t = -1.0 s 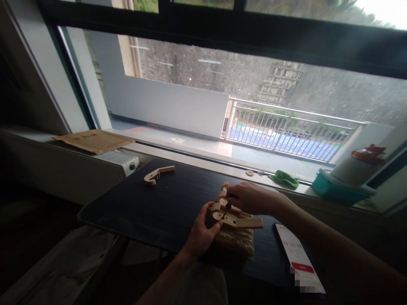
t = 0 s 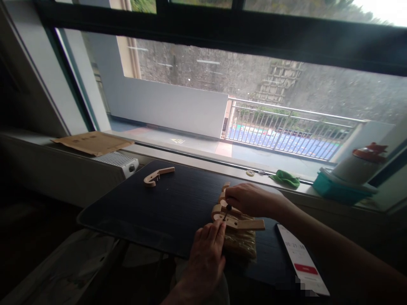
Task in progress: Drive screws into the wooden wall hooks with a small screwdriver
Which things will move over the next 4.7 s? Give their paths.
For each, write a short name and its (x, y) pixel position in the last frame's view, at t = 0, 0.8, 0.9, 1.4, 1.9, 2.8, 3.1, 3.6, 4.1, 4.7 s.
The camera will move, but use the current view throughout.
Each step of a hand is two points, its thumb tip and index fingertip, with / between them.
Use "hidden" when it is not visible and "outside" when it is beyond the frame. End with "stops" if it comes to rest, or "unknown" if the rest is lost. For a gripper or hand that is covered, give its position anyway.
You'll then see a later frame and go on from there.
left hand: (216, 254)/(227, 224) (218, 248)/(223, 224) (219, 248)/(220, 222) (225, 259)/(224, 222) (220, 257)/(228, 223) (215, 246)/(222, 220) (215, 247)/(222, 220) (217, 246)/(222, 219) (219, 236)/(223, 222) (219, 234)/(224, 222)

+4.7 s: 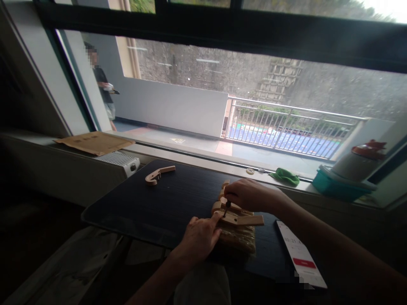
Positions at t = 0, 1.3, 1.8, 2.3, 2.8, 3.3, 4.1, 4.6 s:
small black-handled screwdriver: (228, 205) (229, 208) (232, 208) (233, 209) (235, 213) (236, 211) (235, 208) (236, 207)
left hand: (219, 229)/(224, 218) (221, 224)/(222, 213) (223, 227)/(224, 216) (223, 227)/(223, 217) (223, 227)/(224, 215) (226, 226)/(225, 215) (224, 225)/(224, 210) (224, 226)/(224, 211)
right hand: (226, 197)/(228, 203) (232, 201)/(230, 204) (234, 208)/(233, 209) (235, 207)/(237, 212) (239, 210)/(240, 214) (241, 208)/(237, 210) (240, 211)/(238, 211) (235, 212)/(233, 209)

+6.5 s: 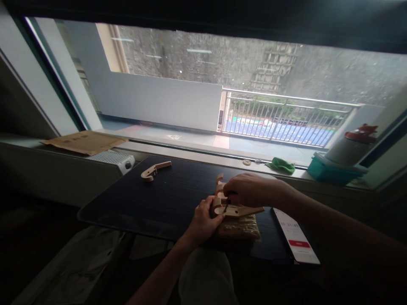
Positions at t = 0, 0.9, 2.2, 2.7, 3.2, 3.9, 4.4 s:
right hand: (231, 197)/(231, 202) (226, 194)/(231, 197) (222, 188)/(230, 193) (221, 187)/(230, 192) (221, 185)/(231, 192) (222, 186)/(231, 191) (225, 181)/(234, 189)

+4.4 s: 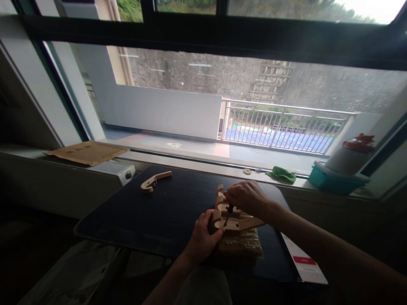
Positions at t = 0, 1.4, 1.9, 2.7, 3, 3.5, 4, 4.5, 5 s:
left hand: (220, 229)/(220, 218) (221, 230)/(220, 216) (221, 229)/(220, 217) (221, 229)/(221, 218) (221, 230)/(221, 218) (222, 229)/(221, 218) (222, 229)/(221, 218) (222, 230)/(221, 216) (229, 219)/(226, 209)
right hand: (226, 193)/(235, 202) (221, 204)/(230, 207) (220, 201)/(228, 207) (223, 203)/(229, 207) (221, 201)/(226, 204) (223, 200)/(229, 206) (226, 205)/(231, 210) stops

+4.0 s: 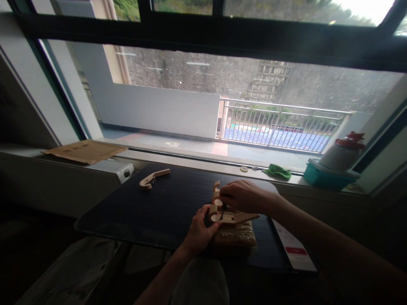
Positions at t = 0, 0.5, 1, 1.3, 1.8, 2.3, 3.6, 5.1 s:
small black-handled screwdriver: (224, 208) (224, 207) (223, 206) (223, 199) (222, 200) (223, 200) (223, 208) (225, 207)
left hand: (218, 222)/(217, 212) (218, 222)/(217, 210) (225, 212)/(222, 204) (226, 210)/(225, 206) (225, 210)/(225, 207) (223, 211)/(224, 209) (218, 220)/(215, 208) (218, 220)/(216, 209)
right hand: (222, 199)/(226, 203) (222, 198)/(226, 203) (223, 199)/(226, 205) (266, 185)/(260, 179) (307, 239)/(293, 229) (231, 197)/(225, 188) (220, 201)/(226, 203) (227, 202)/(228, 204)

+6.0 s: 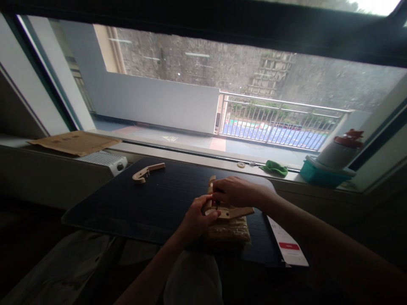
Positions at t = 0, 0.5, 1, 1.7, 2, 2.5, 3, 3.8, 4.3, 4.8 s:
left hand: (217, 213)/(216, 200) (218, 207)/(218, 203) (218, 206)/(216, 203) (218, 207)/(216, 203) (218, 206)/(216, 203) (215, 209)/(215, 205) (213, 217)/(212, 203) (212, 218)/(211, 208) stops
right hand: (213, 196)/(218, 199) (274, 189)/(265, 184) (274, 210)/(266, 206) unknown

